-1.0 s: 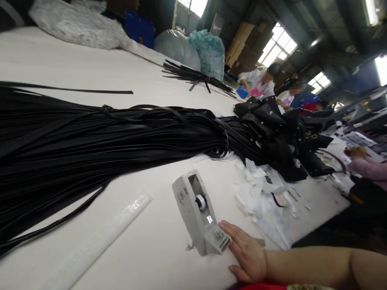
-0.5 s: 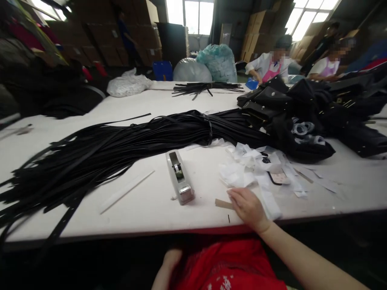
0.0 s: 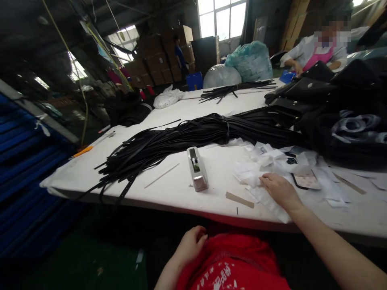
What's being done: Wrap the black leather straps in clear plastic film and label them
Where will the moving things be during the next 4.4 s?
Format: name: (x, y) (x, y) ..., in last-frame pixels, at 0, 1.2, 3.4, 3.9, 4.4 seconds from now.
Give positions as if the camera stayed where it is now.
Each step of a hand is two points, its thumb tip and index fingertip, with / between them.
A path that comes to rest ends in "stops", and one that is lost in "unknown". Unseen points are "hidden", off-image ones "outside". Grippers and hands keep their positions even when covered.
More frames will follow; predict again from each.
clear plastic sleeve: (259, 177) (245, 200) (165, 265) (189, 236) (167, 239)
left hand: (206, 235)/(207, 231) (252, 207)/(252, 193) (171, 227)/(177, 240) (194, 212)/(195, 212) (167, 212)/(166, 216)
right hand: (265, 182)/(260, 180) (255, 201)/(248, 197) (182, 246)/(177, 247) unknown

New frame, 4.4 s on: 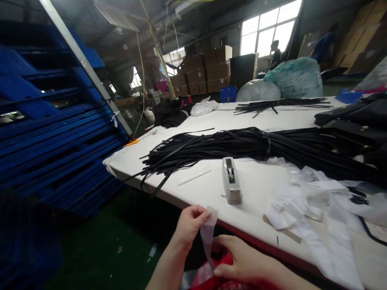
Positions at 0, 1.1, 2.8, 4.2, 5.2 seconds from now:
clear plastic sleeve: (207, 240) (178, 240) (188, 278) (170, 256) (191, 256)
black leather strap: hidden hidden (257, 192) (240, 198) (241, 207)
left hand: (213, 213)/(208, 217) (175, 209)/(177, 219) (188, 270)/(189, 278) (189, 230)/(192, 230) (201, 229)/(208, 233)
right hand: (215, 275)/(209, 248) (232, 164)/(231, 165) unknown

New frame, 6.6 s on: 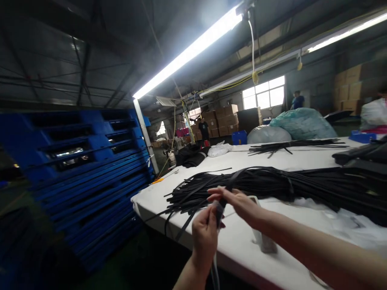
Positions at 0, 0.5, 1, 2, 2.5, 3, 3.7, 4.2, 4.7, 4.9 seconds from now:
clear plastic sleeve: (215, 262) (218, 231) (212, 249) (204, 229) (209, 233) (221, 256) (232, 276) (231, 287) (201, 275) outside
black leather strap: (221, 205) (218, 162) (225, 172) (204, 201) (210, 228) (221, 263) (232, 276) (231, 287) (202, 279) outside
left hand: (216, 210)/(222, 214) (213, 200)/(209, 197) (217, 179)/(223, 184) (207, 146)/(213, 154) (187, 149)/(193, 154) (207, 221)/(215, 231) (213, 238)/(217, 261) (208, 253)/(209, 258) (192, 219)/(204, 218) (209, 240)/(209, 250)
right hand: (220, 183)/(214, 189) (211, 177)/(209, 185) (226, 149)/(217, 160) (201, 140)/(196, 145) (194, 179)/(192, 186) (215, 205)/(204, 205) (213, 233)/(214, 230) (217, 253)/(217, 274) outside (226, 230)/(223, 241)

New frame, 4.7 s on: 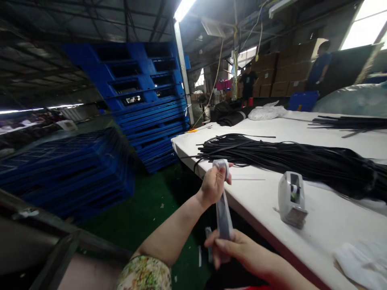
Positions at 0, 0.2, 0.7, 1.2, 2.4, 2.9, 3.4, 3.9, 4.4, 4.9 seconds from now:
clear plastic sleeve: (224, 211) (252, 236) (245, 184) (305, 219) outside (305, 287) (316, 260) outside (313, 287) outside
black leather strap: (224, 213) (252, 236) (245, 184) (305, 219) outside (305, 287) (316, 260) outside (313, 287) outside
left hand: (226, 169)/(236, 172) (238, 191)/(233, 197) (222, 145)/(238, 162) (296, 224)/(278, 225) (331, 286)/(292, 279) (315, 272)/(284, 285) (302, 228)/(331, 262) (338, 285)/outside (303, 245)/(306, 261) outside
right hand: (221, 232)/(212, 240) (259, 190)/(250, 197) (238, 204)/(234, 195) (318, 222)/(304, 238) outside outside (329, 264)/(308, 269) outside (316, 284)/(310, 282) outside

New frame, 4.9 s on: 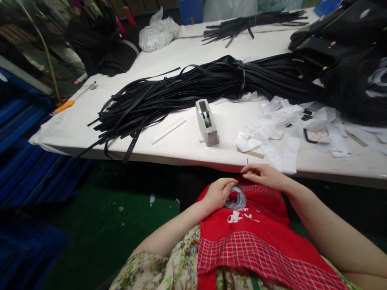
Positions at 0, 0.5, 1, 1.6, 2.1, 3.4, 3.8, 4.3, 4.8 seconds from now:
clear plastic sleeve: (236, 198) (232, 195) (232, 194) (231, 193) (230, 193) (236, 197) (232, 200) (233, 197) (221, 181)
black leather strap: (236, 198) (232, 195) (232, 194) (231, 193) (230, 193) (236, 197) (232, 200) (233, 197) (223, 179)
paper label strip: hidden (249, 153) (248, 153) (248, 181) (233, 184) (234, 191) (238, 197) (240, 194) (221, 180)
left hand: (234, 183)/(239, 183) (229, 180)/(233, 182) (229, 179)/(233, 180) (227, 176)/(233, 180) (229, 178)/(235, 180) (235, 190)/(233, 189) (240, 198)/(242, 197) (236, 191)/(244, 192) (223, 184)/(220, 175)
right hand: (244, 177)/(241, 174) (258, 157)/(254, 155) (257, 158)/(255, 156) (253, 181)/(256, 184) (235, 189)/(238, 193) (235, 182)/(234, 187) (236, 189)/(235, 194) (244, 191)/(237, 193) (221, 134)/(219, 133)

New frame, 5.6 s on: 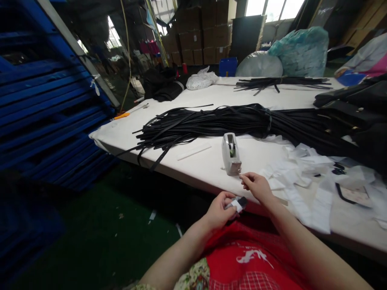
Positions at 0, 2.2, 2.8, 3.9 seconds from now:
clear plastic sleeve: (236, 206) outside hidden hidden
black leather strap: (238, 205) outside hidden hidden
paper label strip: (237, 205) outside hidden hidden
clear plastic sleeve: (311, 209) (311, 209) (312, 200) (280, 186)
left hand: (240, 208)/(235, 199) (249, 204)/(246, 188) (245, 207)/(241, 193) (249, 211)/(250, 204)
right hand: (238, 175)/(240, 181) outside (310, 179)/(306, 182) (263, 187)/(261, 188)

